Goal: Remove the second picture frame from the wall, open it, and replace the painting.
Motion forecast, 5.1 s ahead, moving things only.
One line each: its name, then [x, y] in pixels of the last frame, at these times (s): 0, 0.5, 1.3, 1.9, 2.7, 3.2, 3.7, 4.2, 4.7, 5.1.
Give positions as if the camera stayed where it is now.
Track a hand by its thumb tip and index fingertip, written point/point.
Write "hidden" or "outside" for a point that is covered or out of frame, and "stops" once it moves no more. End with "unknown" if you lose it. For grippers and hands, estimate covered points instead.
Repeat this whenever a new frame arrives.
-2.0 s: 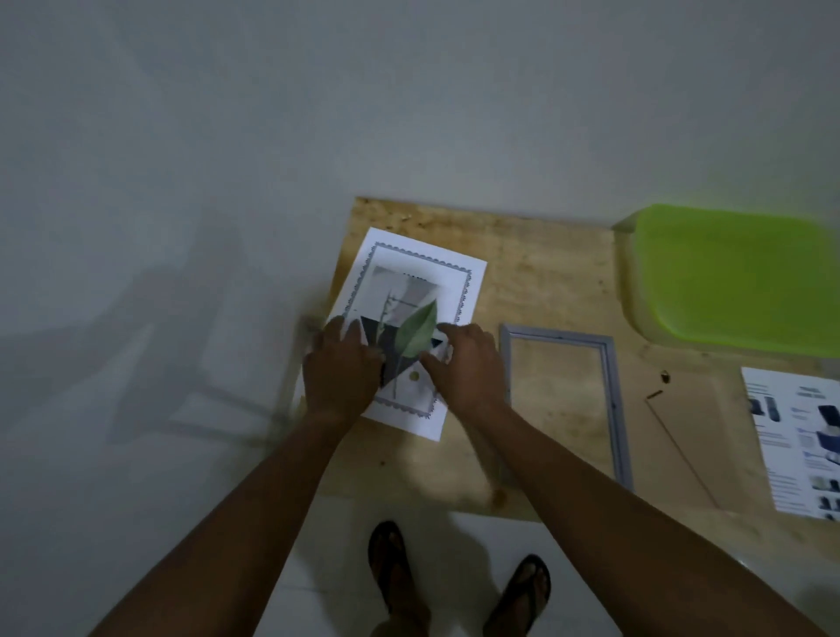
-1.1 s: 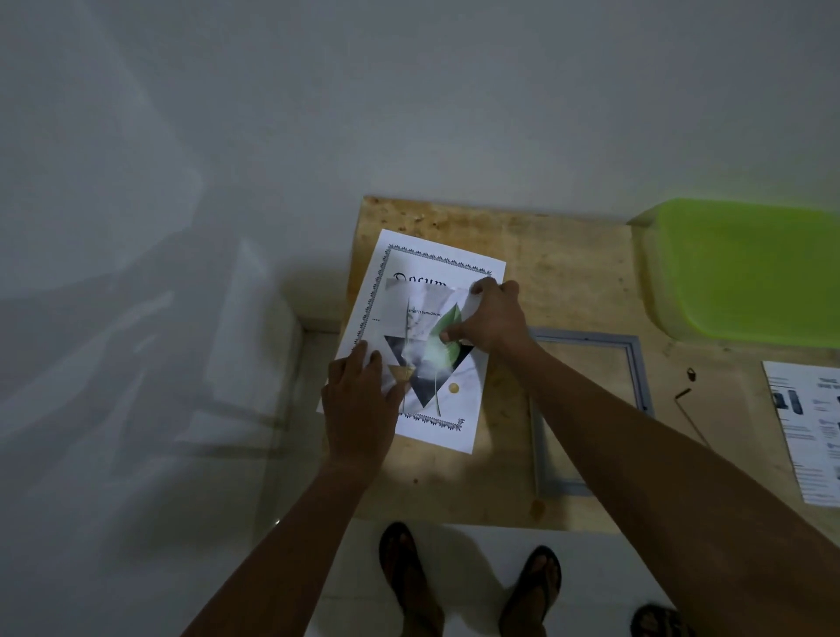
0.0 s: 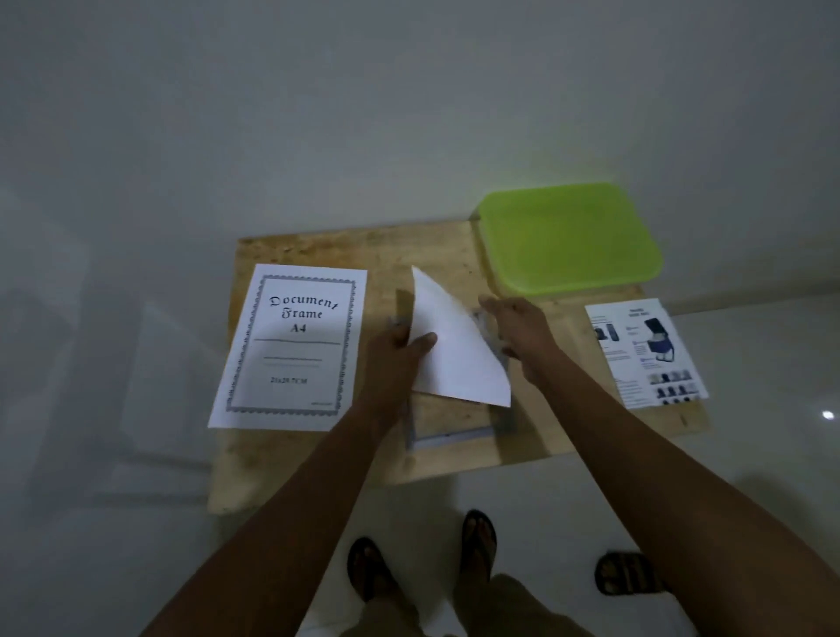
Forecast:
leaf and triangle art print: [454, 347] [456, 368] [454, 372] [452, 373] [456, 371] [444, 368] [444, 368] hidden hidden hidden
small brown backing board with stand: [558, 335] [558, 335] [558, 335] [558, 335] [558, 335] [558, 367] [491, 369] [450, 374] stops
left hand: [433, 338]/[433, 329] [415, 382]/[411, 382] [413, 386]/[405, 375] [425, 399]/[406, 373] [440, 397]/[417, 370] [483, 403]/[464, 367] [412, 394]/[397, 381] [401, 402]/[395, 390] [403, 400]/[396, 389] [413, 403]/[396, 386]
right hand: [478, 298]/[487, 319] [487, 362]/[488, 351] [488, 368]/[488, 352] [484, 386]/[491, 366] [535, 370]/[544, 357] [552, 377]/[564, 355] [495, 372]/[506, 347] [451, 374]/[461, 352] [446, 377]/[462, 355] [459, 380]/[470, 361]

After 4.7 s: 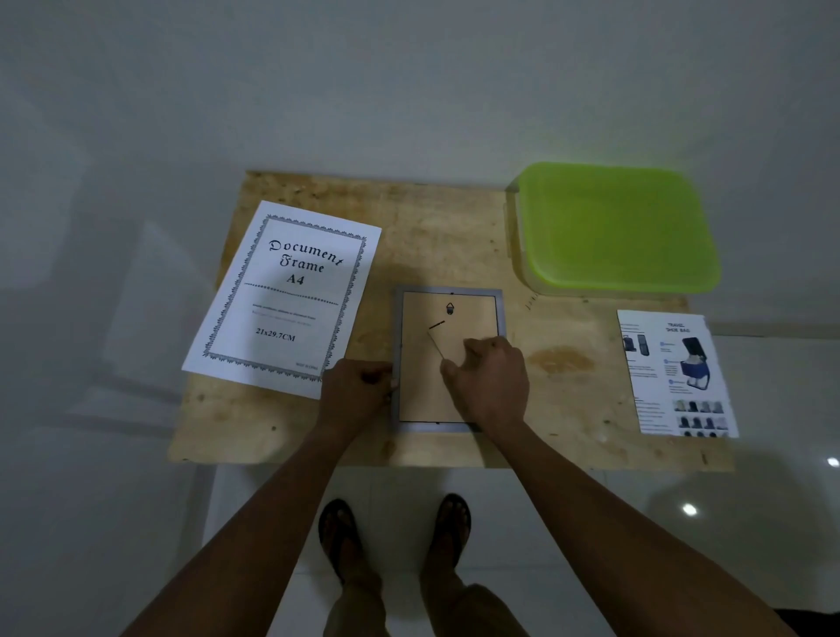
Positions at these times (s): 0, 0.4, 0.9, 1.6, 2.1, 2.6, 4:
left hand: [394, 378]/[389, 365] [404, 384]/[390, 361] [411, 401]/[390, 368] [401, 344]/[389, 334] [407, 346]/[389, 337] [403, 343]/[388, 332] [432, 297]/[429, 280]
right hand: [446, 361]/[468, 341] [460, 368]/[477, 349] [490, 396]/[504, 373] [502, 352]/[510, 358] [496, 346]/[511, 365] [501, 356]/[512, 361] [433, 414]/[489, 363]

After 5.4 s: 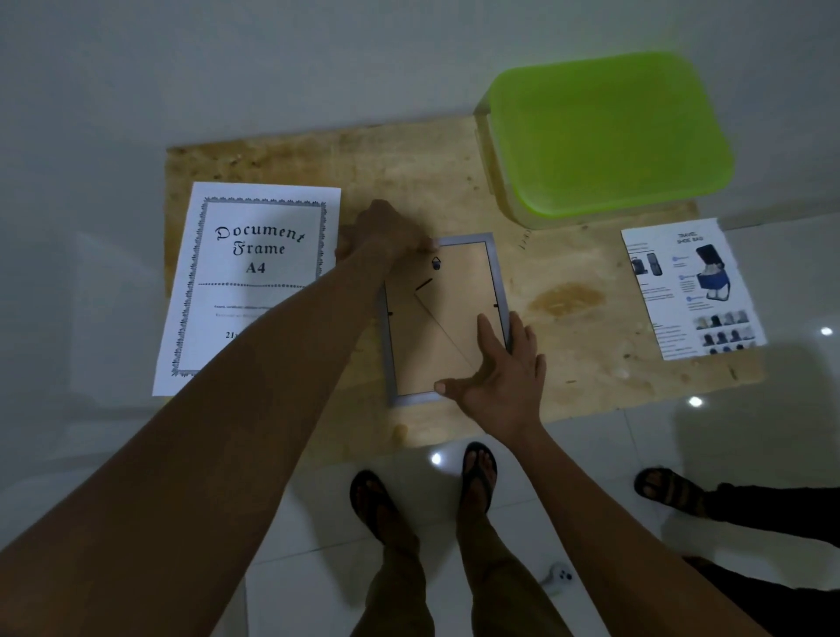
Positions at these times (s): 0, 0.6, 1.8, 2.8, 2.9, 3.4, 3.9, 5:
small black picture frame with gray back: [444, 319] [443, 319] [441, 320] [435, 324] [439, 321] [439, 210] [462, 31] hidden
left hand: [441, 247]/[395, 236] [437, 245]/[414, 242] [444, 251]/[416, 243] [351, 290]/[346, 273] [349, 293]/[343, 279] [375, 265]/[377, 263] [355, 57]/[393, 68] unknown
right hand: [436, 381]/[484, 315] [434, 381]/[482, 302] [430, 376]/[492, 302] [375, 398]/[410, 349] [384, 394]/[410, 349] [461, 305]/[458, 242] [549, 130]/[541, 61] unknown

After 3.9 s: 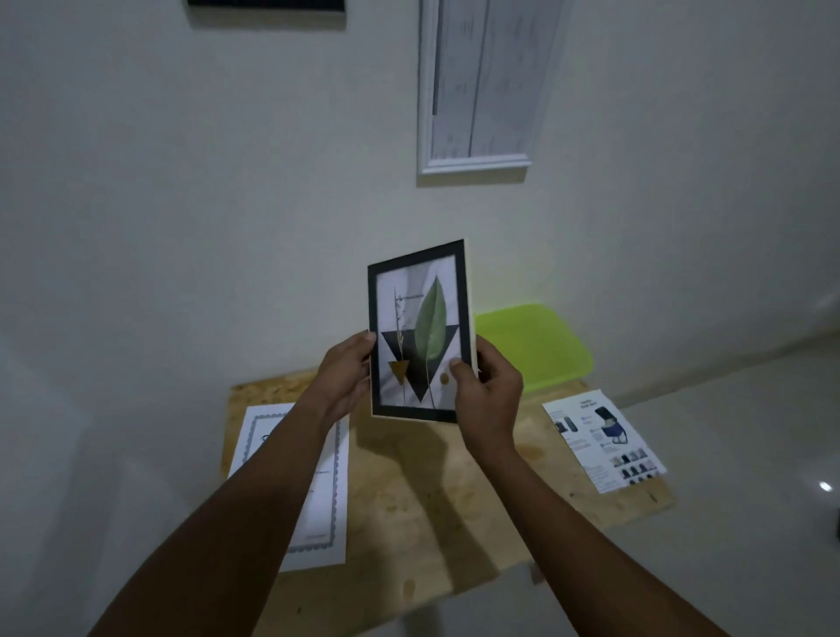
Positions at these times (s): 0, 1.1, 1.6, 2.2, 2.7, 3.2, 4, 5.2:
leaf and triangle art print: [419, 334] [601, 122] [692, 33] hidden hidden hidden hidden outside
small black picture frame with gray back: [420, 332] [602, 122] [693, 33] [753, 23] [734, 24] [728, 27] outside outside
small brown backing board with stand: hidden hidden hidden [752, 23] [739, 23] [733, 26] outside hidden
left hand: [375, 340]/[391, 342] [533, 130]/[514, 120] [645, 31]/[609, 16] outside/[740, 5] outside outside outside outside
right hand: [458, 364]/[447, 346] [639, 148]/[647, 136] [729, 67]/[739, 42] [761, 43]/[752, 23] outside outside [745, 40]/outside outside

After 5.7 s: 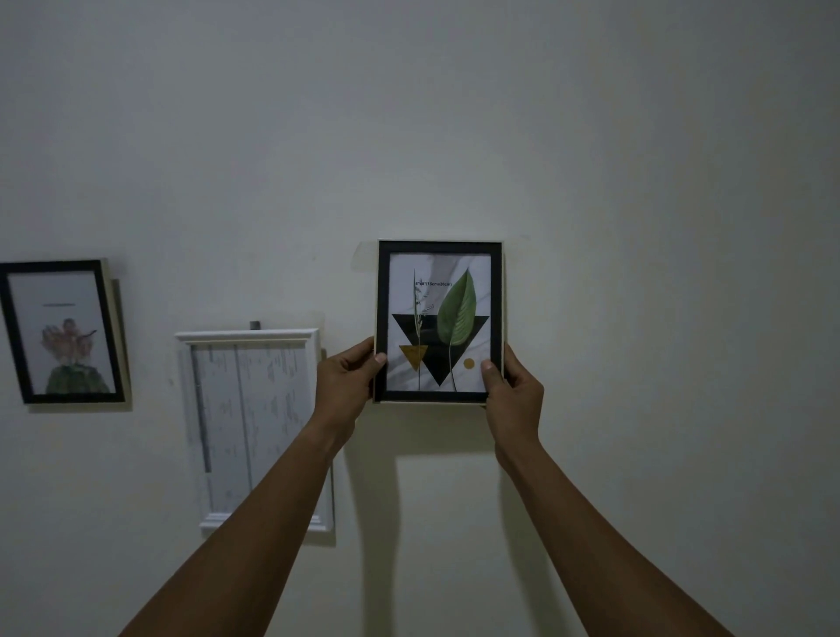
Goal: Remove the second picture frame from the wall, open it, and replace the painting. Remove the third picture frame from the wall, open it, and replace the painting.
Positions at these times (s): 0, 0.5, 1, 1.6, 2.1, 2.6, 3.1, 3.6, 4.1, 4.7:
large white picture frame: [255, 429] [255, 429] [255, 429] [255, 429] [255, 429] [254, 415] [158, 451] outside outside outside
left hand: [381, 359]/[376, 344] [383, 365]/[377, 349] [381, 379]/[375, 366] [351, 403]/[340, 394] [189, 431]/[173, 421] [186, 437]/[187, 425] [94, 472]/[91, 471] outside outside outside
right hand: [484, 364]/[493, 344] [484, 369]/[496, 349] [496, 383]/[509, 370] [446, 427]/[456, 419] [306, 442]/[333, 431] [314, 444]/[328, 428] [229, 488]/[227, 471] outside outside outside

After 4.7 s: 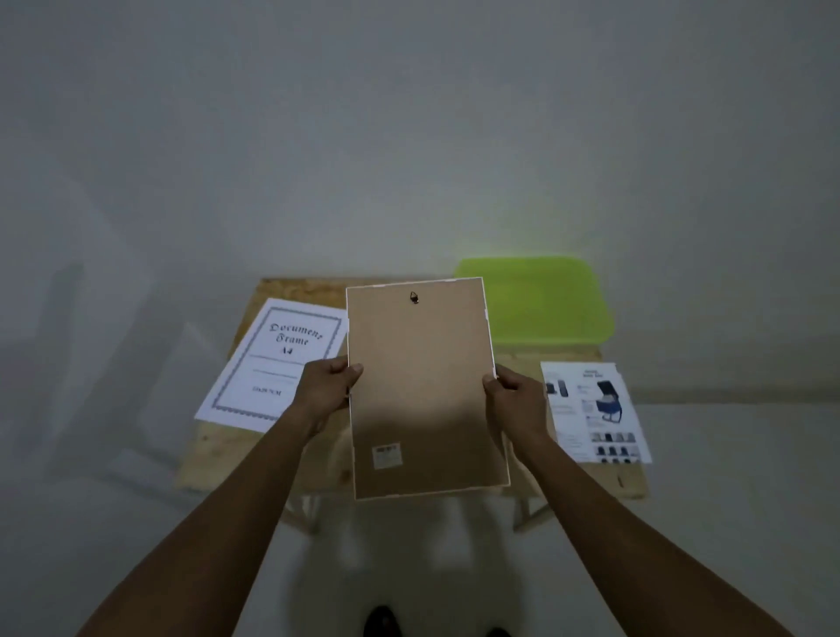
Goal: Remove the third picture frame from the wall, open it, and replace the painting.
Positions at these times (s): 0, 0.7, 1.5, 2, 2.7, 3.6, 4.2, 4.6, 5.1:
large white picture frame: [423, 386] [415, 425] [415, 420] [413, 420] [416, 424] [415, 428] [414, 429] [410, 431] [409, 441]
left hand: [357, 369]/[367, 365] [364, 400]/[364, 409] [359, 382]/[360, 369] [357, 385]/[361, 369] [362, 369]/[358, 367] [374, 346]/[377, 338] [378, 345]/[377, 342] [378, 347]/[375, 347] [407, 353]/[397, 360]
right hand: [484, 379]/[475, 370] [469, 416]/[465, 408] [374, 388]/[391, 359] [373, 393]/[391, 365] [418, 358]/[411, 359] [420, 357]/[413, 357] [420, 358]/[414, 359] [419, 359]/[414, 359] [406, 365]/[402, 362]

